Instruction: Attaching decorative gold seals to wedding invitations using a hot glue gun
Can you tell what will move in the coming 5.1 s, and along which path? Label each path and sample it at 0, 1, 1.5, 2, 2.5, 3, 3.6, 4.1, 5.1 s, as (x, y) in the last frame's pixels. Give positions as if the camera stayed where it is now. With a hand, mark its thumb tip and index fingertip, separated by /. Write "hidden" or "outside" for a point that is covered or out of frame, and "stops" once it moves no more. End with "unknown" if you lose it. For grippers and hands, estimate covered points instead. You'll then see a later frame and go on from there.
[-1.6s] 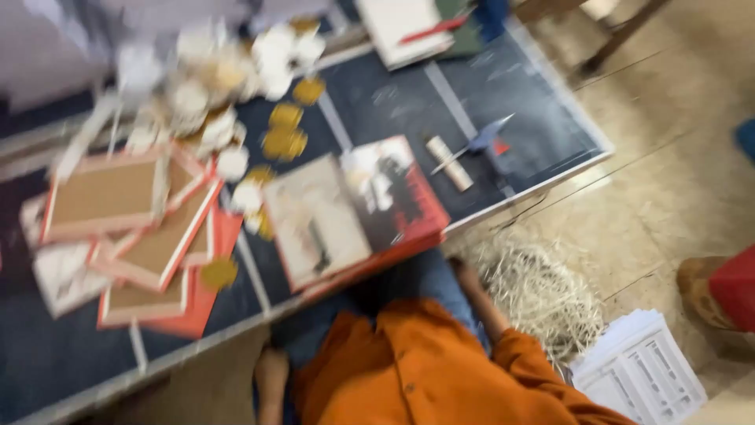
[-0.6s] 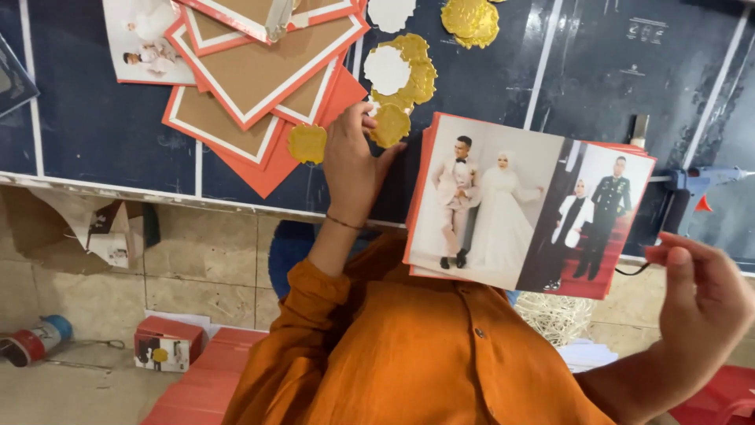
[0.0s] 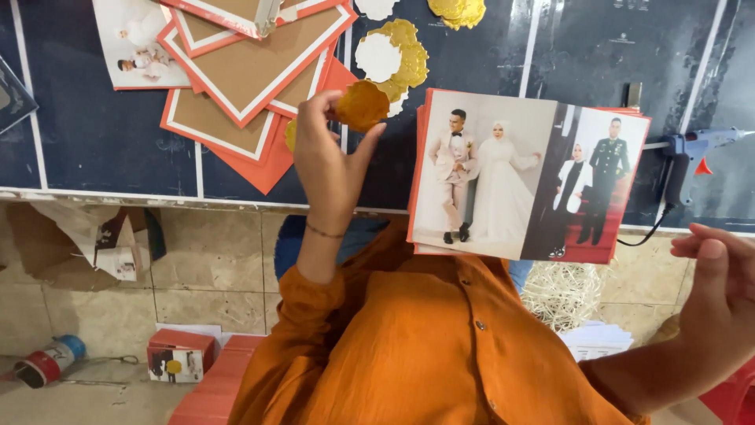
blue hot glue gun: (688, 150) (688, 150) (688, 150) (688, 150) (691, 142) (690, 145) outside outside (655, 283)
gold seal: (362, 105) (481, 173) (444, 152) (433, 180) (382, 144) (441, 176) (456, 208) (459, 172) (481, 198)
left hand: (387, 124)/(344, 100) (612, 241)/(617, 210) (582, 208)/(567, 179) (573, 210)/(567, 199) (511, 173)/(476, 161) (541, 210)/(541, 203) (540, 229)/(547, 246) (542, 201)/(516, 203) (556, 215)/(527, 232)
right hand: (716, 238)/(697, 229) (605, 194)/(634, 227) (577, 237)/(606, 194) (685, 198)/(678, 194) (664, 164)/(708, 160) (667, 163)/(694, 168) (723, 186)/(752, 181) outside/(710, 289) (631, 280)/(640, 280)

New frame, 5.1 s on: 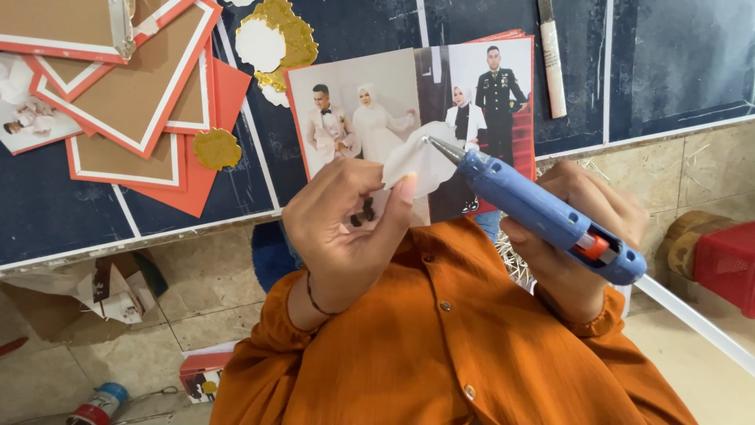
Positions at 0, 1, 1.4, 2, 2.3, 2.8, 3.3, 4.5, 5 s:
blue hot glue gun: (543, 215) (552, 214) (550, 215) (600, 64) (584, 79) stops
gold seal: (421, 159) (416, 159) (400, 145) (378, 130) (399, 133) (455, 119) (433, 126) (419, 137) (418, 137)
left hand: (407, 175)/(388, 200) (399, 174)/(380, 197) (381, 165)/(370, 183) (367, 155)/(355, 177) (381, 162)/(368, 157) (423, 182)/(417, 172) (380, 145)/(378, 148) (389, 140)/(381, 154) (390, 140)/(382, 153)
right hand: (506, 221)/(533, 215) (513, 217)/(546, 217) (508, 221)/(553, 226) (594, 107)/(614, 76) (606, 91)/(620, 75) (498, 138)/(500, 143) (461, 133)/(463, 136) (446, 138)/(460, 155) (444, 137)/(463, 158)

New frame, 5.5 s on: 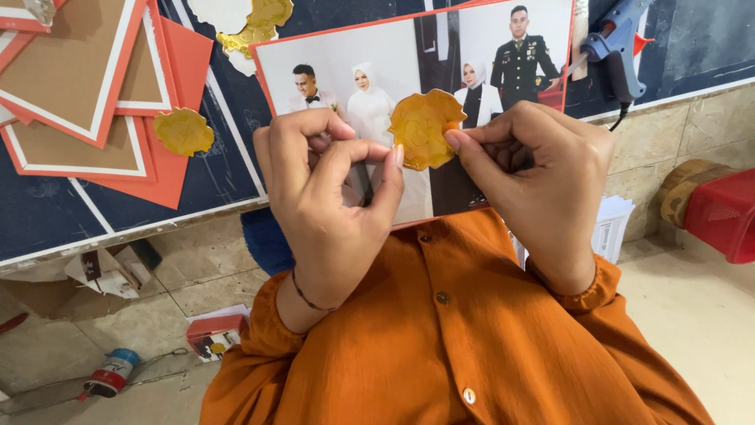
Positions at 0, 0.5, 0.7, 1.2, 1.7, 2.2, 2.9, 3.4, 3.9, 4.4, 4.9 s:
gold seal: (426, 130) (426, 130) (426, 129) (425, 128) hidden hidden hidden (525, 26) hidden hidden hidden
wedding photo invitation: (415, 117) (415, 117) (415, 117) (415, 117) (415, 117) (415, 117) (416, 128) (529, 22) outside outside hidden
right hand: (453, 126)/(477, 153) (451, 126)/(481, 154) (452, 127)/(479, 154) (452, 119)/(454, 105) unknown

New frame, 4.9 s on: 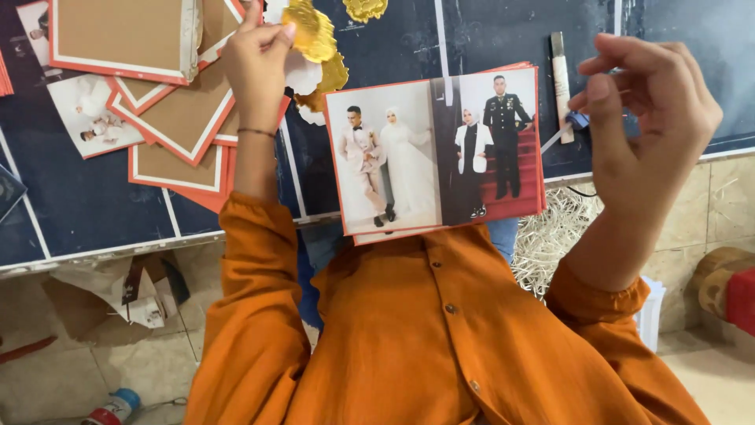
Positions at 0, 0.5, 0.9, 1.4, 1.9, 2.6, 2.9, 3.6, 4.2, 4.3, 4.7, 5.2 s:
blue hot glue gun: (578, 119) (578, 119) (578, 119) (578, 119) (578, 119) (578, 119) (578, 119) (578, 119) (707, 93) outside (570, 211) (553, 192)
gold seal: (310, 31) (383, 116) (433, 135) (479, 156) (459, 138) (470, 121) (476, 135) (462, 117) (451, 124) (457, 126) (460, 133) (451, 132)
left hand: (291, 28)/(287, 54) (358, 108)/(358, 117) (408, 144)/(404, 148) (471, 181)/(473, 174) (433, 154)/(423, 153) (469, 170)/(468, 147) (427, 138)/(434, 132) (423, 143)/(413, 137) (423, 145)/(406, 143) (429, 148)/(412, 146) (437, 153)/(420, 154) (431, 156)/(412, 157)
right hand: (607, 66)/(602, 47) (467, 136)/(452, 141) (458, 144)/(474, 142) (499, 145)/(521, 162) (483, 135)/(503, 113) (497, 142)/(494, 127) (506, 118)/(504, 127) (598, 117)/(585, 107) (653, 136)/(670, 113) (687, 149)/(696, 122) (539, 227)/(562, 201) (516, 206)/(545, 196)

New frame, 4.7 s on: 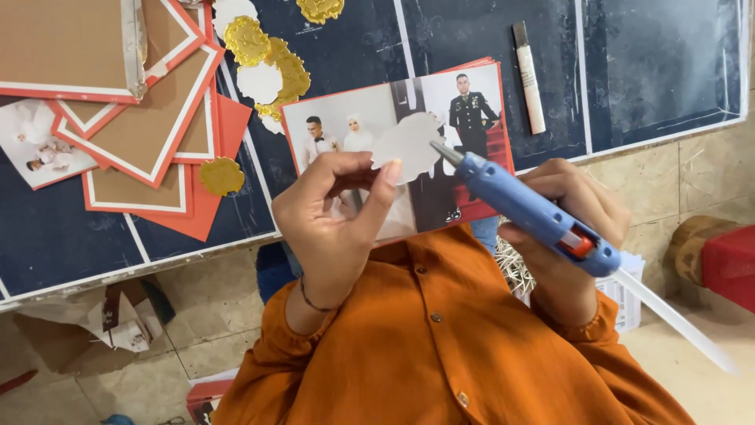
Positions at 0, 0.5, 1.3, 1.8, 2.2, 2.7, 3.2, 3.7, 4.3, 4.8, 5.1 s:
blue hot glue gun: (533, 213) (515, 195) (527, 201) (523, 192) (526, 206) (560, 83) (549, 89) stops
gold seal: (407, 148) (401, 148) (389, 144) (391, 146) (379, 138) (374, 133) (387, 143) (430, 135) (413, 148) (408, 156) (408, 158)
left hand: (392, 164)/(376, 166) (386, 168)/(368, 170) (373, 166)/(354, 165) (376, 171)/(357, 170) (363, 164)/(344, 163) (359, 157)/(338, 148) (383, 168)/(357, 171) (377, 155)/(368, 153) (379, 157)/(372, 159) (378, 164)/(374, 176) (378, 164)/(374, 178)
right hand: (503, 231)/(526, 200) (478, 212)/(509, 197) (491, 218)/(517, 197) (486, 208)/(520, 196) (504, 208)/(537, 200) (555, 117)/(582, 82) (386, 180)/(405, 162) (452, 142)/(461, 152) (434, 152)/(445, 159) (428, 156)/(443, 160) (427, 160)/(446, 168)

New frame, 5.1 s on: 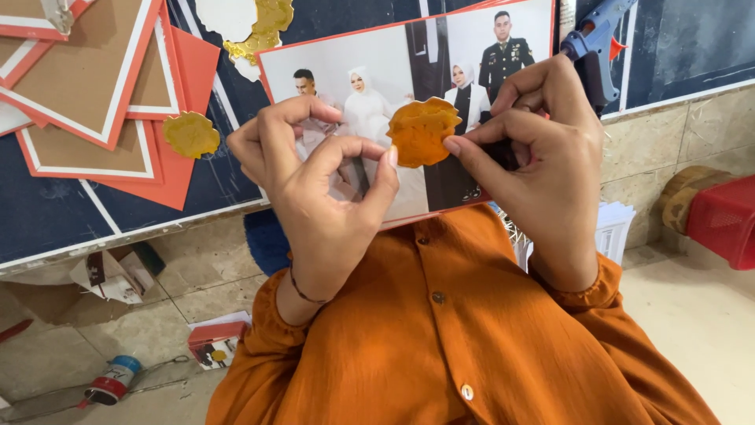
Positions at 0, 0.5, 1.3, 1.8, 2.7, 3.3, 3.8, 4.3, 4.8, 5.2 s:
gold seal: (423, 131) (422, 130) (420, 129) (420, 129) hidden hidden (440, 120) hidden hidden hidden
gold seal: hidden hidden hidden hidden hidden hidden hidden outside outside (331, 50)
wedding photo invitation: (412, 116) (412, 116) (412, 116) (412, 116) (412, 116) (412, 116) (438, 119) (456, 83) (491, 16) outside
left hand: (386, 140)/(381, 158) (384, 137)/(381, 158) (381, 135)/(380, 159) (383, 139)/(377, 162) (486, 115)/(460, 20) (551, 166)/outside (393, 76)/outside outside outside (338, 64)/(295, 23)
right hand: (445, 131)/(468, 142) (444, 129)/(470, 142) (444, 127)/(469, 139) (446, 129)/(475, 144) (479, 140)/(444, 107) (553, 102)/(575, 70) (546, 105)/(564, 98) unknown

